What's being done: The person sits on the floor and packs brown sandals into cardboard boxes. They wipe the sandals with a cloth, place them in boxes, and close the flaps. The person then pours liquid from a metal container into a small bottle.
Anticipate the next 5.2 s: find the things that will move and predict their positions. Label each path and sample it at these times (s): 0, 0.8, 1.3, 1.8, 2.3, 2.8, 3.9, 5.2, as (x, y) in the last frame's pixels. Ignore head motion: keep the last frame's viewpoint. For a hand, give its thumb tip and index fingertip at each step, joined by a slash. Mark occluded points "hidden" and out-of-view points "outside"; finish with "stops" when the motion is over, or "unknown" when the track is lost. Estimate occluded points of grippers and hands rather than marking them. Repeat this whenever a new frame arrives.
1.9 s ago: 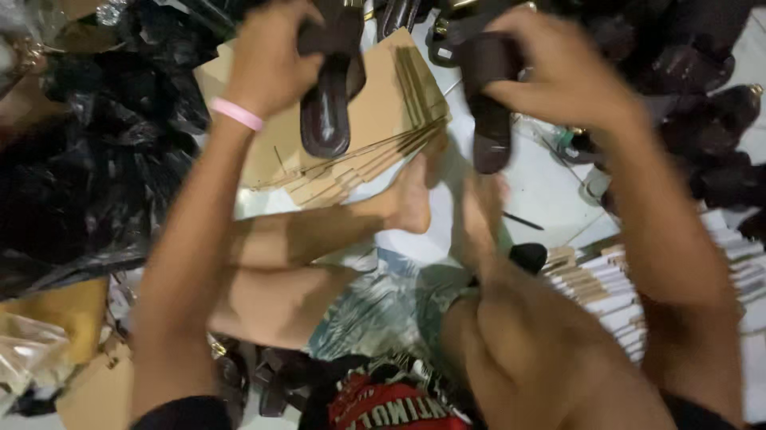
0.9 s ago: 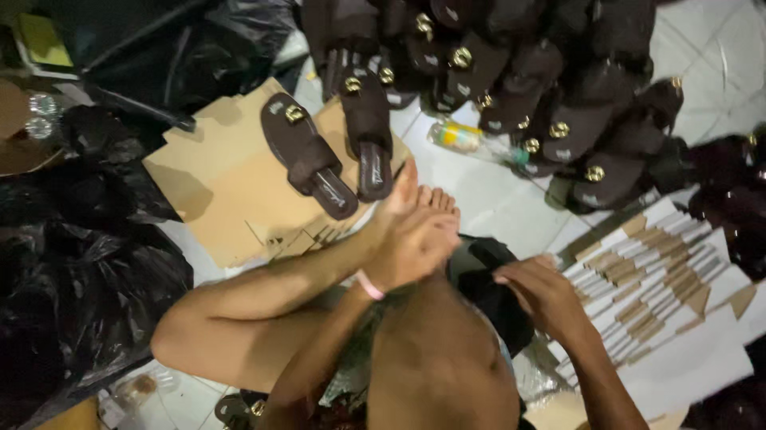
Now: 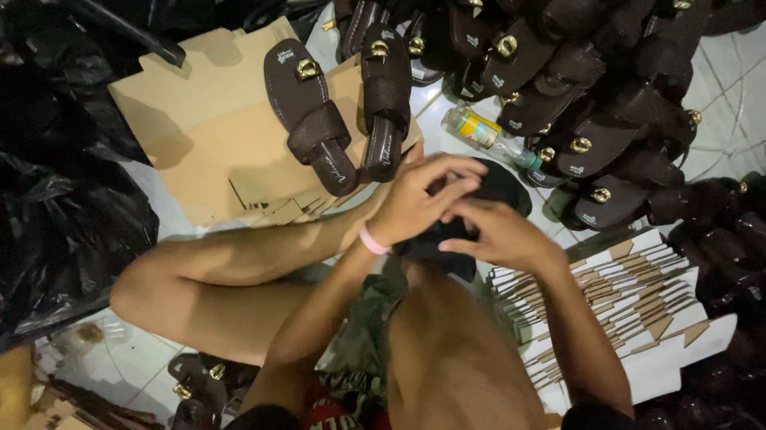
black cloth: (479, 215) (476, 213) (465, 205) (477, 229) (514, 240) (514, 220) (474, 209) (494, 213)
small plastic bottle with green cap and yellow label: (491, 137) (491, 137) (491, 137) (491, 137) (487, 144) (502, 138) (433, 175) (478, 137)
left hand: (463, 195)/(467, 174) (433, 222)/(447, 209) (442, 202)/(439, 190) (475, 221)/(483, 210) (497, 161)/(509, 135) (496, 160)/(506, 135) (414, 202)/(425, 157) (492, 150)/(475, 116)
right hand: (449, 247)/(448, 216) (533, 199)/(537, 198) (449, 241)/(454, 227) (499, 301)/(517, 301) (600, 285)/(575, 268) (597, 221)/(594, 212) (485, 192)/(475, 196) (582, 208)/(564, 203)

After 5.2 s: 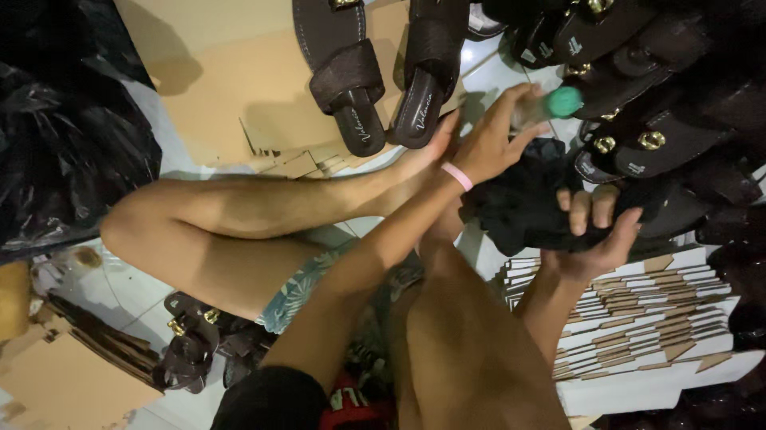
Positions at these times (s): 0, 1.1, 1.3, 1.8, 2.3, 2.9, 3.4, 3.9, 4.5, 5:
brown sandal with gold toe ornament: (341, 60) (341, 60) (341, 60) (341, 60) (341, 60) (341, 60) (341, 60) (340, 56) (325, 53) (326, 51)
brown sandal with gold toe ornament: (431, 54) (434, 33) (435, 36) (437, 40) (435, 46) (440, 55) (439, 56) (433, 43) stops
black cloth: (539, 201) (524, 168) (531, 168) (528, 171) (531, 174) (532, 184) (532, 186) (511, 175) stops
small plastic bottle with green cap and yellow label: (536, 110) (487, 57) stops
left hand: (548, 127)/(539, 83) (419, 128)/(404, 89) (413, 131)/(406, 97) (425, 120)/(408, 105) (427, 120)/(409, 103) (423, 117)/(419, 106) (425, 118)/(421, 105) (392, 149)/(341, 127) (386, 132)/(340, 104) (387, 135)/(345, 109)
right hand: (640, 212)/(620, 202) (434, 119)/(434, 113) (440, 125)/(438, 122) (438, 112)/(445, 109) (458, 133)/(463, 141) (448, 126)/(455, 138) (451, 125)/(457, 138) (400, 139)/(411, 141) (395, 136)/(412, 142) (387, 131)/(397, 132)

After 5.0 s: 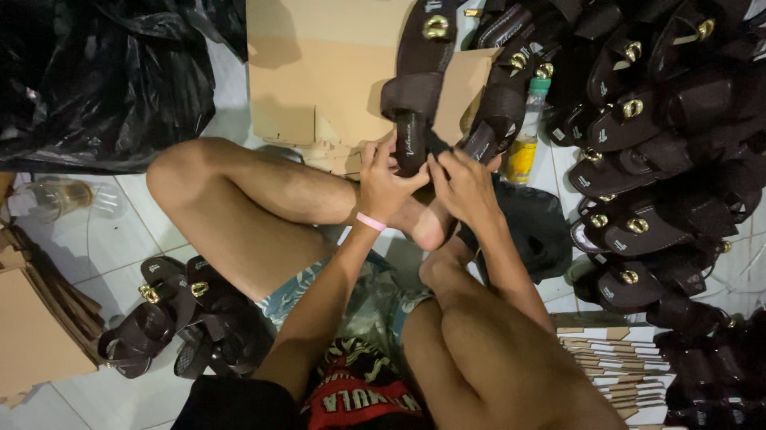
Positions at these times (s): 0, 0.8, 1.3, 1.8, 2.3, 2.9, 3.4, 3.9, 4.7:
brown sandal with gold toe ornament: (416, 81) (458, 95) (462, 104) (455, 99) (459, 100) (454, 100) (455, 105) (454, 107) (496, 94)
black cloth: (527, 227) (523, 219) (524, 217) (527, 223) (529, 223) (525, 223) (525, 224) (519, 224) (501, 240)
left hand: (426, 166)/(397, 133) (416, 184)/(421, 140) (423, 188)/(431, 154) (427, 169)/(415, 139) (425, 173)/(418, 141) (419, 163)/(410, 147) (421, 164)/(413, 147) (414, 171)/(409, 151) (385, 190)/(395, 162)
right hand: (433, 162)/(439, 166) (441, 166)/(449, 163) (456, 172)/(458, 172) (449, 171)/(454, 169) (449, 165)/(453, 164) (450, 167)/(456, 169) (452, 157)/(452, 152) (435, 178)/(443, 177) (480, 182)/(486, 161)

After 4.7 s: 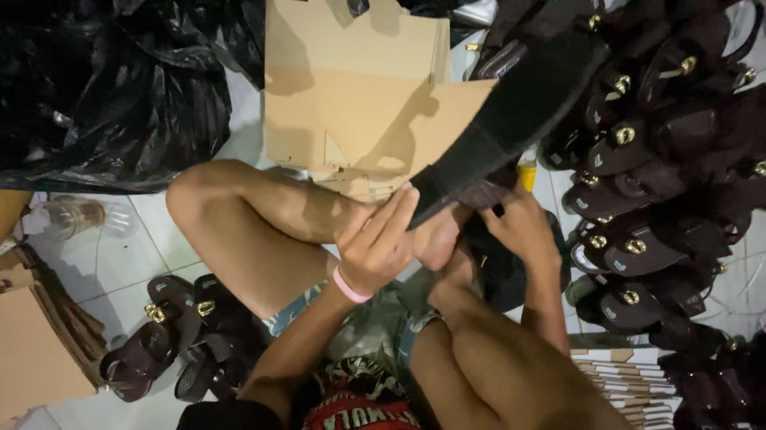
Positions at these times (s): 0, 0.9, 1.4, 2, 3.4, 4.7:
brown sandal with gold toe ornament: (503, 129) (538, 154) (505, 161) (508, 167) (394, 123) (394, 123)
brown sandal with gold toe ornament: (508, 134) (508, 134) (508, 134) (508, 134) (535, 152) (509, 149)
black cloth: (509, 263) (530, 275) stops
left hand: (396, 214)/(407, 188) (408, 243)/(422, 219) (416, 214)/(439, 190) (419, 231)/(435, 196) (499, 258)/(480, 190) (436, 211)/(439, 182)
right hand: (483, 207)/(489, 186) (546, 171)/(568, 142) (560, 138)/(624, 93) (607, 154)/(620, 111) (528, 169)/(555, 150) (513, 220)/(542, 175)

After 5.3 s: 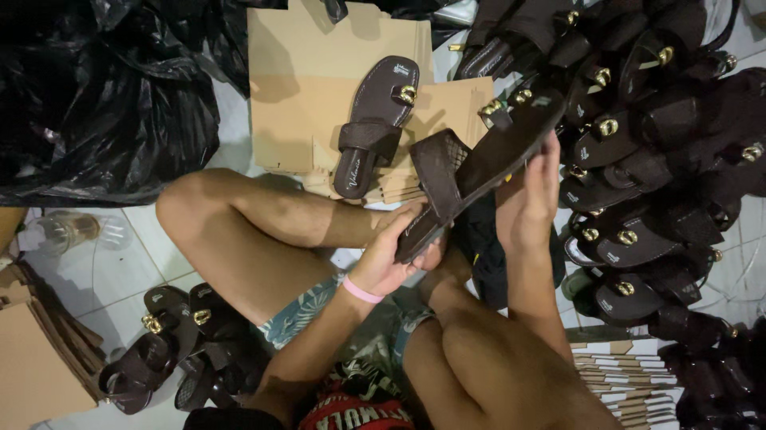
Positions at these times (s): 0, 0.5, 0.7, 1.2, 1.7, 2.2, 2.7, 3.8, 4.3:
brown sandal with gold toe ornament: (376, 125) (376, 125) (380, 119) (338, 133) (141, 326) (173, 342) (205, 358) stops
brown sandal with gold toe ornament: (476, 173) (418, 194) (426, 197) (374, 205) outside outside outside stops
brown cardboard box: (371, 125) (371, 125) (371, 125) (371, 125) (371, 125) (371, 125) (371, 125) (351, 122) (385, 126)
left hand: (413, 207)/(434, 211) (348, 160)/(342, 117) (372, 150)/(365, 113) (379, 162)/(336, 134) (177, 337)/(137, 319) (159, 291)/(142, 294) (212, 348)/(203, 344) (293, 153)/(229, 110) (324, 150)/(328, 128)
right hand: (543, 157)/(543, 119) (470, 213)/(479, 201) (475, 223)/(485, 213) (433, 217)/(435, 204) (423, 173)/(426, 138) (402, 170)/(391, 115) (431, 158)/(389, 139) (411, 149)/(434, 142) (426, 128)/(429, 124)

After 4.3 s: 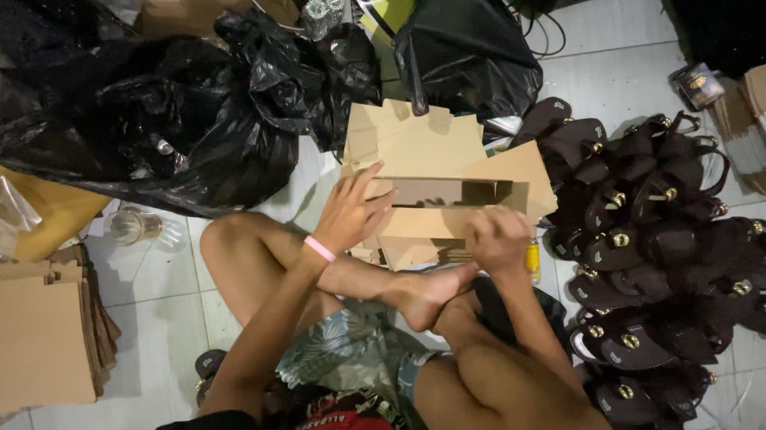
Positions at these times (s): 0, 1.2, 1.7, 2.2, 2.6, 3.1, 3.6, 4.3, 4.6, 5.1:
brown sandal with gold toe ornament: (212, 370) (212, 370) (212, 370) (212, 370) (212, 370) (212, 370) (230, 399) (243, 131) (444, 189) (629, 242)
brown sandal with gold toe ornament: outside outside outside outside outside outside outside (81, 351) (394, 204) (423, 187)
brown cardboard box: (443, 205) (443, 211) (423, 186) (425, 180) stops
left hand: (387, 214)/(395, 197) (401, 198)/(387, 181) (364, 122)/(372, 125) (244, 376)/(194, 373) (246, 379)/(193, 390) (255, 424)/outside outside (204, 300)/(179, 280) (453, 181)/(443, 178) (423, 220)/(431, 194)
right hand: (478, 216)/(482, 213) (485, 210)/(502, 181) (483, 224)/(481, 208) (477, 230)/(492, 196) (462, 219)/(471, 193) (287, 283)/(252, 268) (215, 381)/(202, 373) (218, 131)/(216, 115) unknown

